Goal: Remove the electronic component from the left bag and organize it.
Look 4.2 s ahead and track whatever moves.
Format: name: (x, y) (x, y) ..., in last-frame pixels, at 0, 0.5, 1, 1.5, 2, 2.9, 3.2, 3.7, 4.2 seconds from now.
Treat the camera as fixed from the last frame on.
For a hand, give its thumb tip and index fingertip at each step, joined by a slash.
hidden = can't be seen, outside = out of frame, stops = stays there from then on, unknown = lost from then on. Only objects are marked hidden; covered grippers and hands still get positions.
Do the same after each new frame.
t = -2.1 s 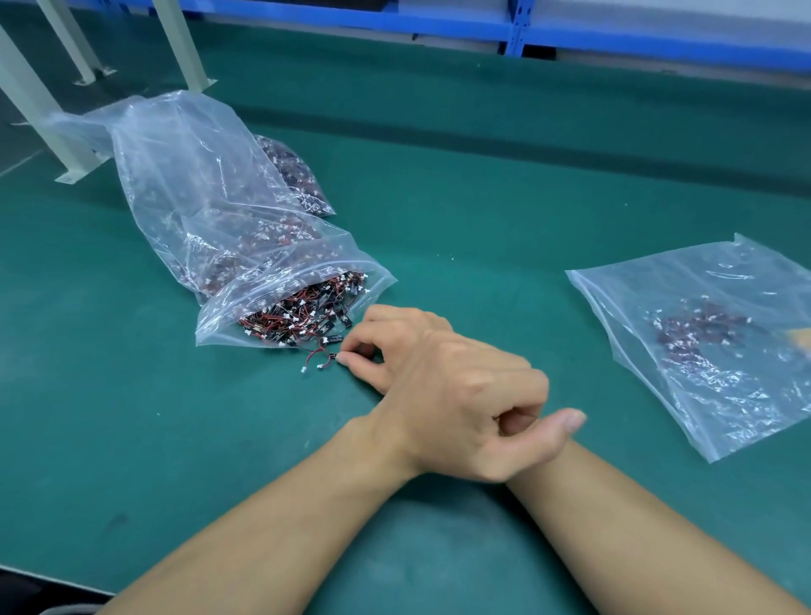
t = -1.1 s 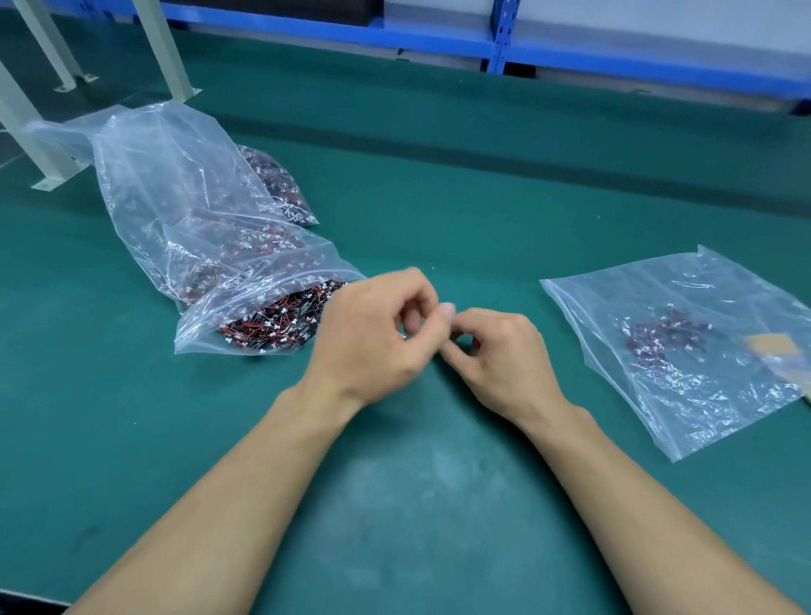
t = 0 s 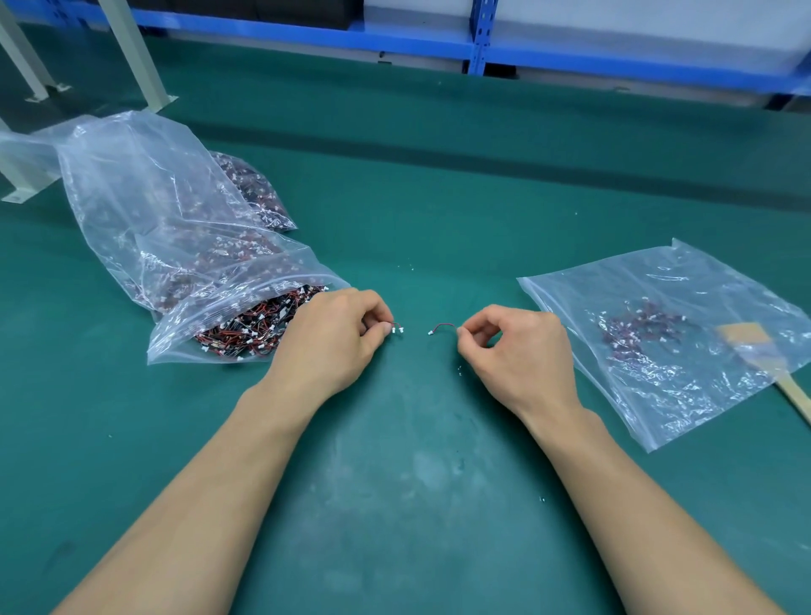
small black component with red wire: (450, 328) (437, 338) (444, 343) stops
small black component with red wire: hidden hidden hidden hidden (436, 341) (474, 328) (478, 338) (483, 342) (485, 346)
clear bag with few components: (654, 335) (654, 335) (671, 332) (699, 335) stops
left hand: (386, 323)/(389, 324) (391, 314)/(393, 317) (393, 311)/(397, 313) (399, 306)/(404, 307) (428, 315)/(430, 311) (413, 302)/(415, 305) (402, 301)/(403, 307) (416, 327)/(405, 322) (410, 346)/(408, 326)
right hand: (465, 332)/(465, 339) (449, 346)/(458, 356) (526, 304)/(528, 306) (530, 306)/(528, 311) (428, 337)/(427, 332) (473, 334)/(470, 336) (478, 331)/(476, 336) (481, 331)/(480, 342) (480, 336)/(480, 344)

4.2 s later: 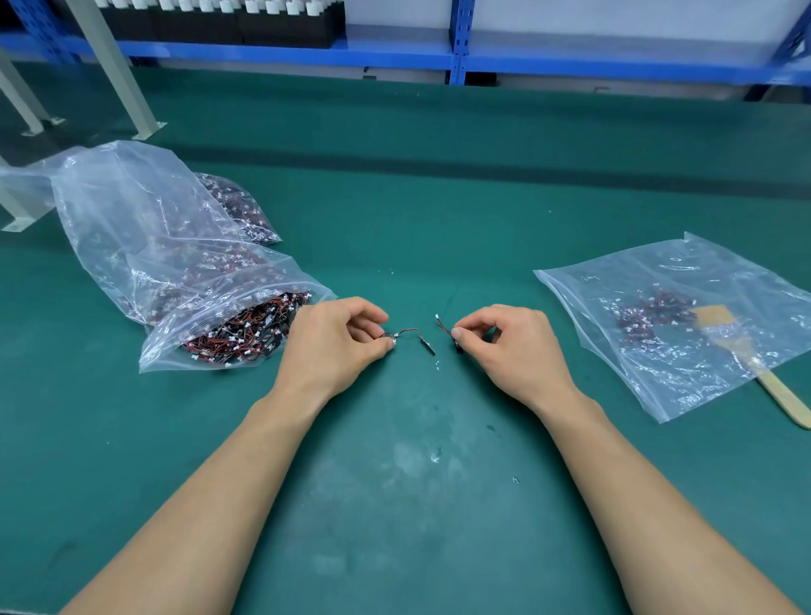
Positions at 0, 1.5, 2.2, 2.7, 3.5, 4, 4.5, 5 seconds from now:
small black component with red wire: hidden hidden (353, 307) (409, 327) (494, 338) (485, 334) (491, 341) (491, 341)
left hand: (391, 345)/(386, 326) (293, 311)/(308, 305) (358, 300)/(366, 296) (394, 317)/(404, 313) (353, 296)/(358, 295) (342, 307)/(345, 310) (302, 311)/(297, 292) (303, 307)/(303, 294)
right hand: (457, 332)/(457, 339) (460, 328)/(458, 342) (452, 325)/(451, 336) (411, 348)/(413, 333) (496, 323)/(495, 338) (488, 327)/(490, 340) (497, 317)/(497, 334) (495, 318)/(496, 335)

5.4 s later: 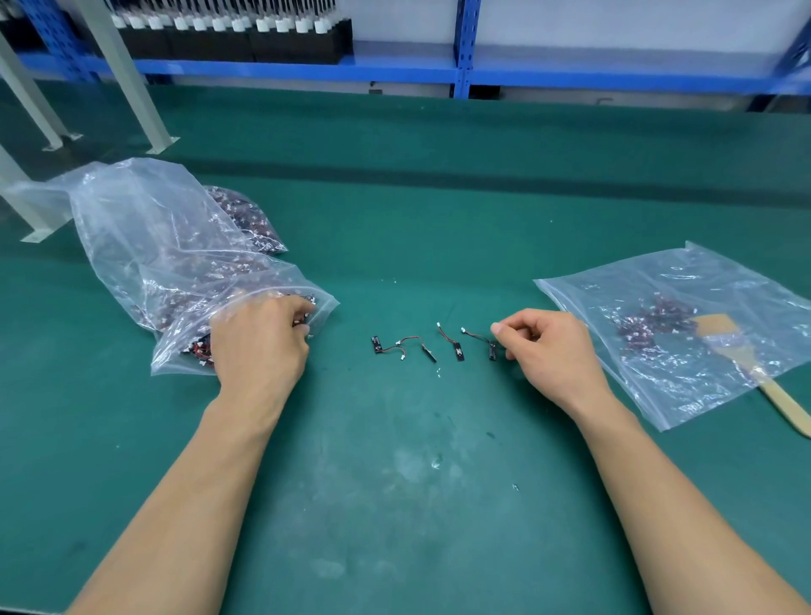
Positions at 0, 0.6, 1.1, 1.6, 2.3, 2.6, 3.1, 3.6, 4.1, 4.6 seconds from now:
small black component with red wire: (304, 318) (320, 302) (313, 311) (387, 317) (453, 328) (517, 333) (519, 341) (515, 345) stops
left hand: (292, 325)/(305, 309) (311, 300)/(322, 292) (320, 289)/(331, 281) (358, 293)/(372, 287) (412, 316)/(410, 306) (381, 309)/(383, 299) (366, 326)/(372, 316) (383, 354)/(385, 335) (394, 357)/(408, 335) (421, 366)/(422, 353)
right hand: (496, 324)/(498, 343) (496, 323)/(496, 342) (494, 323)/(496, 344) (474, 327)/(472, 336) (451, 338)/(452, 345) (512, 340)/(514, 338) (512, 348)/(513, 343) (501, 350)/(506, 353) (491, 351)/(496, 352) (489, 351)/(493, 352)

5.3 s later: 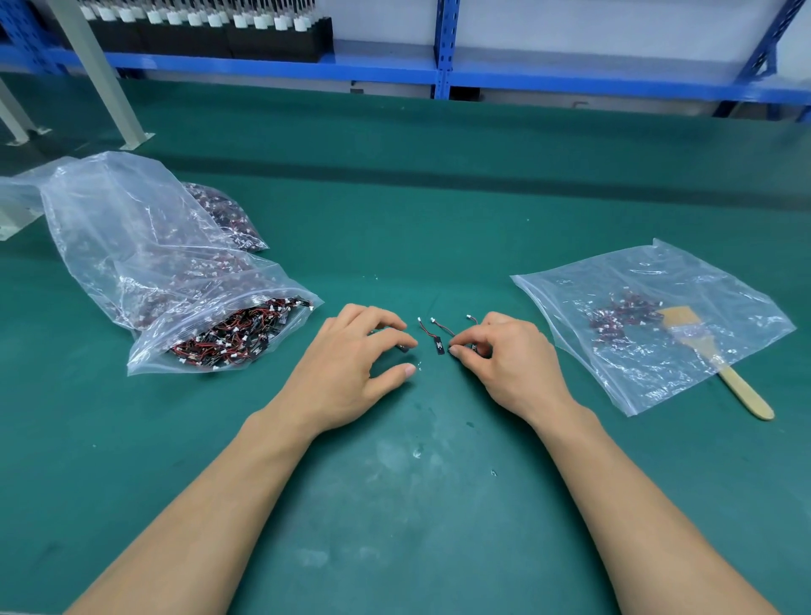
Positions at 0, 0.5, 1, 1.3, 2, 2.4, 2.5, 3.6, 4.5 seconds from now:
small black component with red wire: hidden hidden hidden hidden (299, 313) (311, 308) (313, 306) (343, 375) (344, 370)
left hand: (411, 366)/(412, 343) (295, 314)/(296, 300) (298, 308)/(302, 299) (276, 305)/(295, 289) (301, 312)/(301, 308) (313, 311)/(314, 309) (316, 309)/(320, 300) (350, 356)/(353, 347) (348, 348)/(348, 347)
right hand: (454, 345)/(450, 347) (467, 340)/(463, 343) (469, 338)/(465, 341) (473, 332)/(469, 336) (482, 328)/(478, 333) (482, 329)/(478, 334) (482, 329)/(478, 335) (478, 327)/(477, 339) (349, 378)/(352, 370)

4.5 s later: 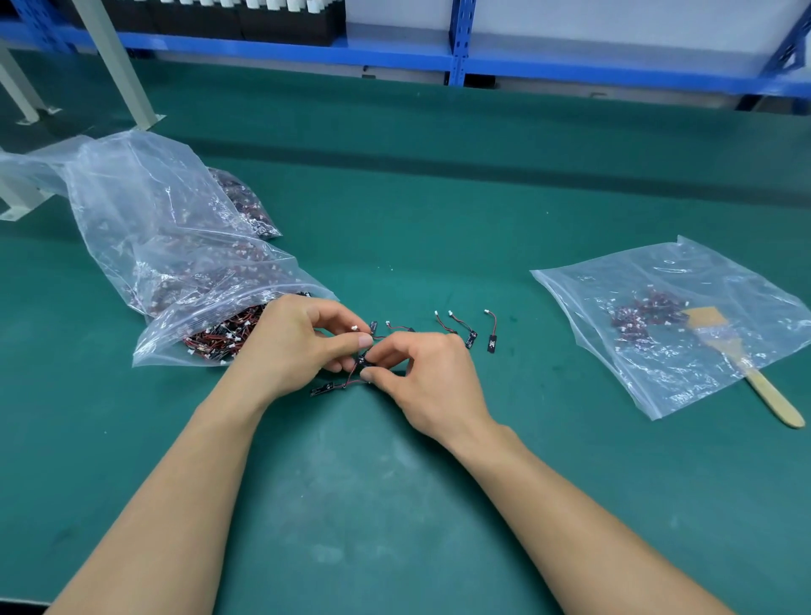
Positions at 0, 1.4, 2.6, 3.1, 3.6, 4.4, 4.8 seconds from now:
small black component with red wire: (360, 363) (409, 361) hidden (415, 371) stops
small black component with red wire: hidden (363, 363) (367, 357) (373, 370) (375, 357) (447, 356) (454, 370)
small black component with red wire: (324, 389) (352, 392) (359, 380) (360, 382) (364, 390) (386, 371) (377, 371)
left hand: (363, 340)/(365, 339) (344, 403)/(358, 381) (331, 387)/(360, 377) (335, 390)/(359, 378) (348, 399)/(365, 378) (390, 357)/(385, 358) (371, 370)/(370, 370)
right hand: (365, 372)/(367, 363) (404, 368)/(417, 375) (377, 377)/(369, 363) (384, 377)/(373, 355) (385, 382)/(375, 361) (475, 334)/(479, 349) (481, 356)/(485, 366)

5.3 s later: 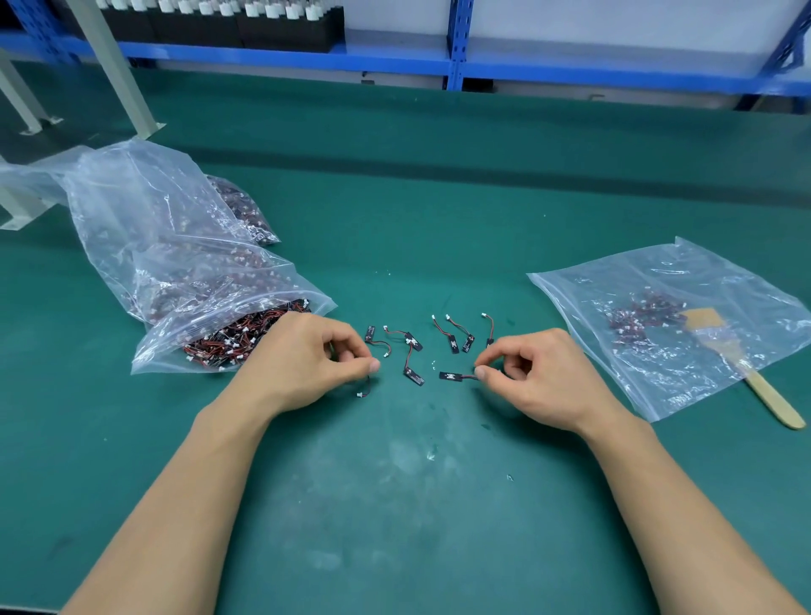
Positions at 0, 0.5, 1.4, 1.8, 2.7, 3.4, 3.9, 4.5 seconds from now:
small black component with red wire: hidden (298, 309) (315, 312) (362, 336) (442, 354) (505, 371) (499, 379) (499, 378)
left hand: (377, 366)/(367, 370) (303, 316)/(303, 291) (314, 292)/(317, 287) (357, 308)/(360, 303) (410, 333)/(405, 316) (362, 313)/(368, 313) (358, 320)/(360, 322) (294, 321)/(308, 300)
right hand: (479, 368)/(482, 376) (473, 362)/(477, 374) (473, 356)/(475, 370) (462, 353)/(463, 365) (447, 356)/(446, 365) (515, 374)/(521, 388) (503, 375)/(520, 390) (508, 352)/(524, 374)

